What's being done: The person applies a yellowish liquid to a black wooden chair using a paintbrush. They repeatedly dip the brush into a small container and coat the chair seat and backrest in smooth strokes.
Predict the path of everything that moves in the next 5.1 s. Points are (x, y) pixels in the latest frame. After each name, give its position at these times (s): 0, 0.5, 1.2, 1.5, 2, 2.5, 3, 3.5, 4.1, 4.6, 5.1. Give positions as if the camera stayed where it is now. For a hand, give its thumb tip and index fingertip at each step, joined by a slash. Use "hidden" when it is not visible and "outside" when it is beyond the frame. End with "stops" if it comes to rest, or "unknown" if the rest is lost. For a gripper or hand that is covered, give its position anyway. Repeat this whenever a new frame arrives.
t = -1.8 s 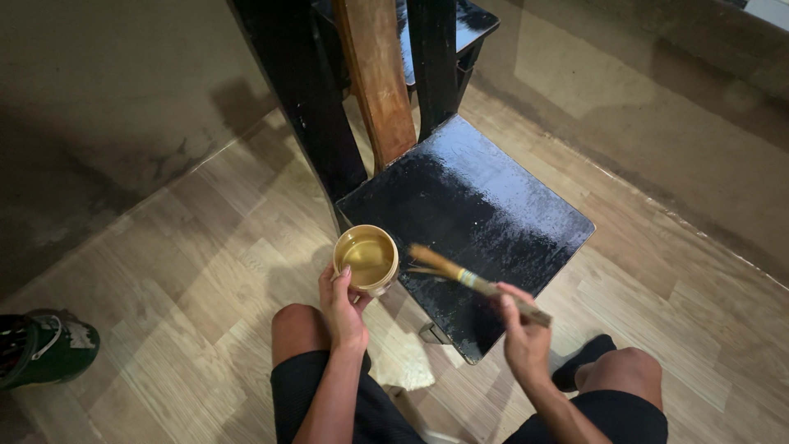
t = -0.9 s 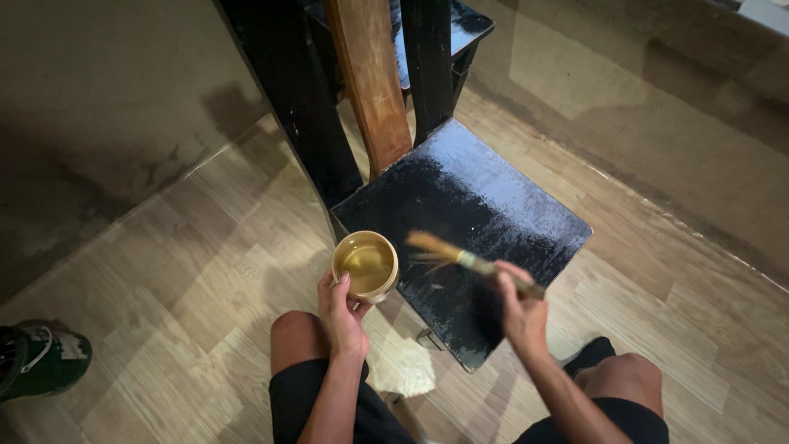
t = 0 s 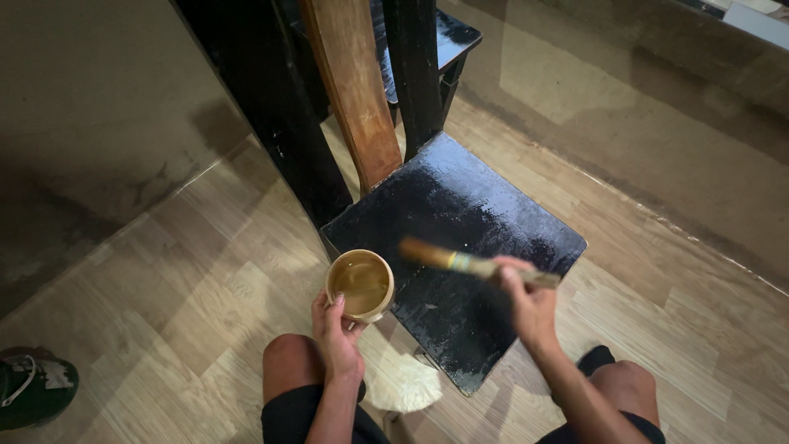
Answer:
wooden-handled paintbrush: (476, 265) (500, 219) (514, 209) (542, 202) (522, 200) (517, 187) (510, 176) (492, 165) (453, 203) (479, 217) (514, 236)
left hand: (337, 299)/(331, 285) (340, 301)/(332, 286) (345, 297)/(338, 283) (347, 295)/(340, 282) (352, 294)/(342, 281) (351, 292)/(342, 279) (348, 292)/(338, 278) (345, 288)/(335, 277) (343, 289)/(335, 279) (347, 292)/(336, 282) (341, 295)/(332, 283)
right hand: (505, 271)/(496, 262) (526, 227)/(519, 219) (540, 215)/(536, 208) (567, 209)/(562, 201) (545, 208)/(539, 202) (538, 194)/(534, 186) (531, 180)/(525, 173) (515, 167)/(510, 162) (479, 198)/(469, 192) (497, 220)/(491, 212) (535, 242)/(531, 233)

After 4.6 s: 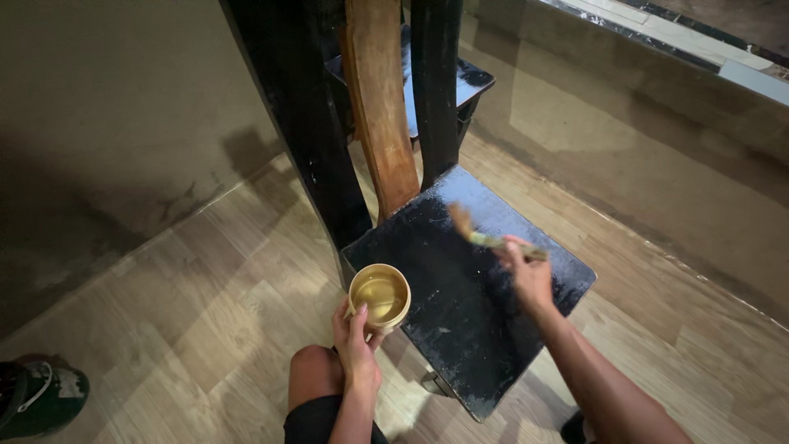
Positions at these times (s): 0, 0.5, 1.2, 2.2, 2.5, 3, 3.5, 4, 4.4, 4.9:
small round beige container: (380, 297) (375, 300) (374, 303) (365, 299) (363, 299) (357, 299) (331, 308) (335, 305) (337, 307) (343, 312)
wooden-handled paintbrush: (491, 242) (525, 262) (505, 300) (491, 219) (497, 185) (423, 247) (432, 246) (412, 284) (461, 316) (454, 305)
left hand: (361, 307)/(350, 298) (355, 310)/(346, 298) (354, 313)/(347, 300) (347, 309)/(335, 298) (344, 309)/(332, 297) (335, 310)/(327, 301) (312, 322)/(304, 313) (317, 319)/(308, 311) (318, 319)/(308, 311) (323, 323)/(314, 312)
right hand: (509, 245)/(503, 237) (545, 268)/(542, 259) (528, 312)/(520, 301) (508, 229)/(505, 218) (508, 189)/(509, 182) (441, 250)/(433, 242) (450, 250)/(443, 241) (431, 285)/(421, 278) (486, 304)/(474, 301) (483, 299)/(470, 294)

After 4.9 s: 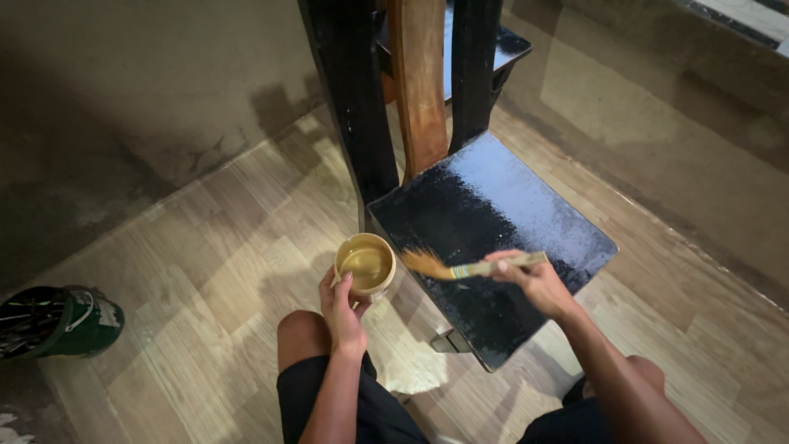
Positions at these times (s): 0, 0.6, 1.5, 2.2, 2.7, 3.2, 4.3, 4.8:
small round beige container: (365, 266) (406, 268) (523, 313) (533, 307) (518, 305) (499, 315) (486, 320) (487, 320)
wooden-handled paintbrush: (473, 269) (533, 325) (672, 347) (655, 350) (590, 341) (577, 355) (652, 375) (577, 381)
left hand: (346, 275)/(337, 265) (386, 275)/(377, 260) (504, 312)/(497, 292) (518, 305)/(511, 288) (503, 305)/(495, 287) (482, 318)/(475, 297) (468, 324)/(463, 302) (469, 325)/(465, 303)
right hand: (502, 264)/(489, 260) (572, 322)/(558, 315) (692, 372)/(693, 360) (672, 369)/(671, 357) (623, 356)/(615, 346) (604, 370)/(596, 358) (669, 387)/(667, 378) (610, 395)/(600, 384)

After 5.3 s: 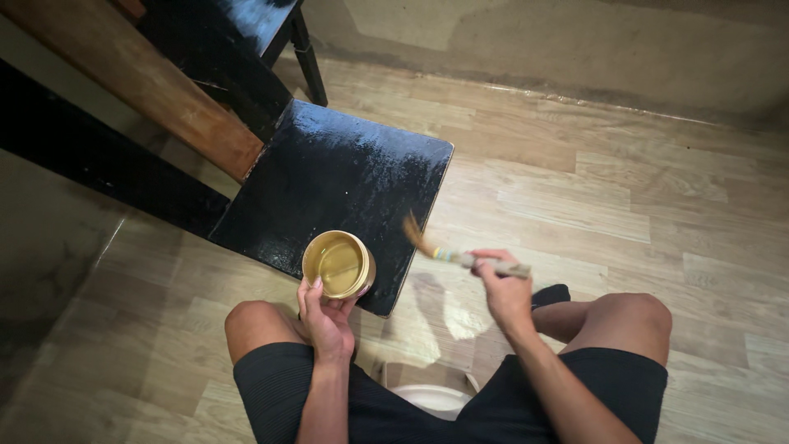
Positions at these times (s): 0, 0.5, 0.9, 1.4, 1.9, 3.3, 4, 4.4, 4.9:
small round beige container: (338, 265) (333, 268) (334, 269) (335, 268) (340, 266) (312, 249) (172, 224) (99, 208) (96, 240)
wooden-handled paintbrush: (461, 259) (474, 281) (456, 293) (484, 258) (472, 235) (355, 243) (195, 174) outside (84, 166)
left hand: (316, 281)/(313, 265) (311, 286)/(309, 270) (312, 286)/(309, 271) (312, 286)/(309, 271) (320, 281)/(315, 267) (288, 263)/(277, 251) (131, 244)/(143, 240) (46, 229)/(71, 230) (49, 258)/(72, 254)
right hand: (480, 261)/(473, 255) (497, 272)/(489, 269) (478, 281)/(467, 281) (506, 252)/(497, 248) (493, 235)/(485, 230) (376, 239)/(364, 230) (223, 164)/(205, 155) outside (123, 169)/(99, 155)

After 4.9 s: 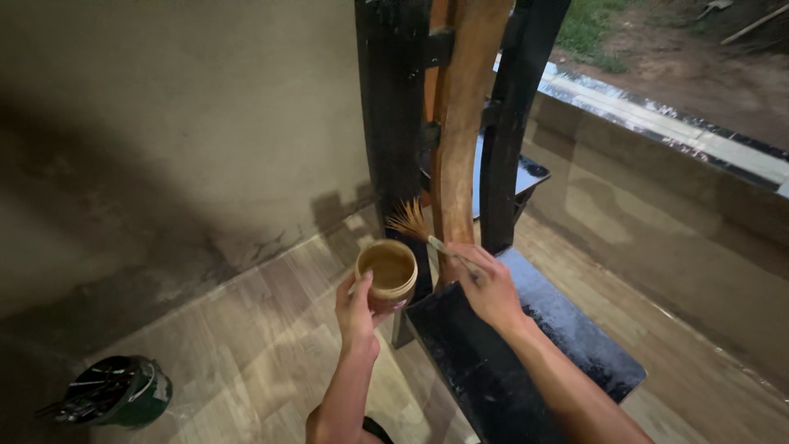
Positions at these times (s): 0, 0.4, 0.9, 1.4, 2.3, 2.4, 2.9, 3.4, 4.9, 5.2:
small round beige container: (386, 275) (386, 273) (388, 273) (400, 270) (384, 272) (384, 271) (385, 273) (380, 273) (379, 294) (377, 299)
wooden-handled paintbrush: (438, 245) (461, 179) (436, 229) (453, 173) (460, 196) (455, 170) (429, 239) (445, 160) (438, 188) (433, 264)
left hand: (368, 274)/(360, 270) (366, 275)/(359, 271) (369, 272)/(368, 265) (378, 270)/(369, 265) (364, 271)/(356, 269) (365, 271)/(356, 268) (365, 273)/(358, 271) (360, 275)/(349, 275) (360, 296)/(351, 294) (357, 301)/(349, 298)
right hand: (456, 260)/(450, 245) (475, 209)/(477, 189) (446, 242)/(446, 227) (470, 203)/(471, 181) (474, 227)/(476, 208) (467, 210)/(469, 188) (437, 258)/(434, 242) (456, 199)/(458, 176) (454, 216)/(451, 197) (440, 275)/(436, 261)

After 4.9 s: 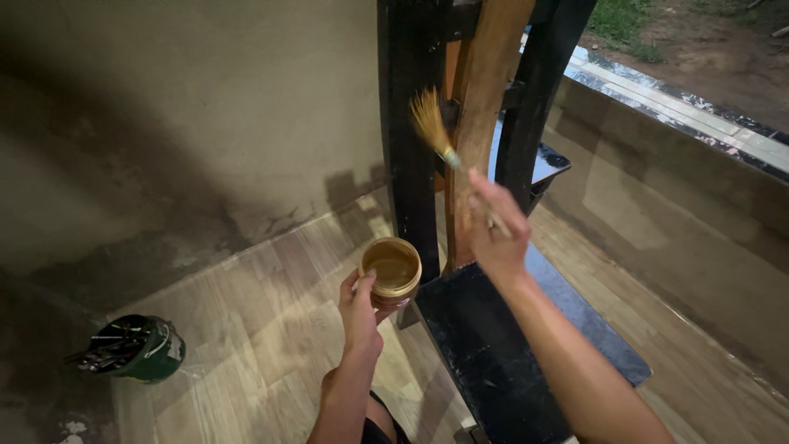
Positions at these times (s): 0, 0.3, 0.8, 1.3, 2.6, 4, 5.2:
wooden-handled paintbrush: (457, 165) (446, 244) (474, 190) (446, 220) (489, 255) (450, 217) (484, 204)
right hand: (472, 196)/(471, 176) (453, 256)/(449, 242) (496, 217)/(494, 202) (456, 232)/(453, 220) (508, 262)/(499, 253) (465, 229)/(457, 219) (511, 219)/(502, 208)

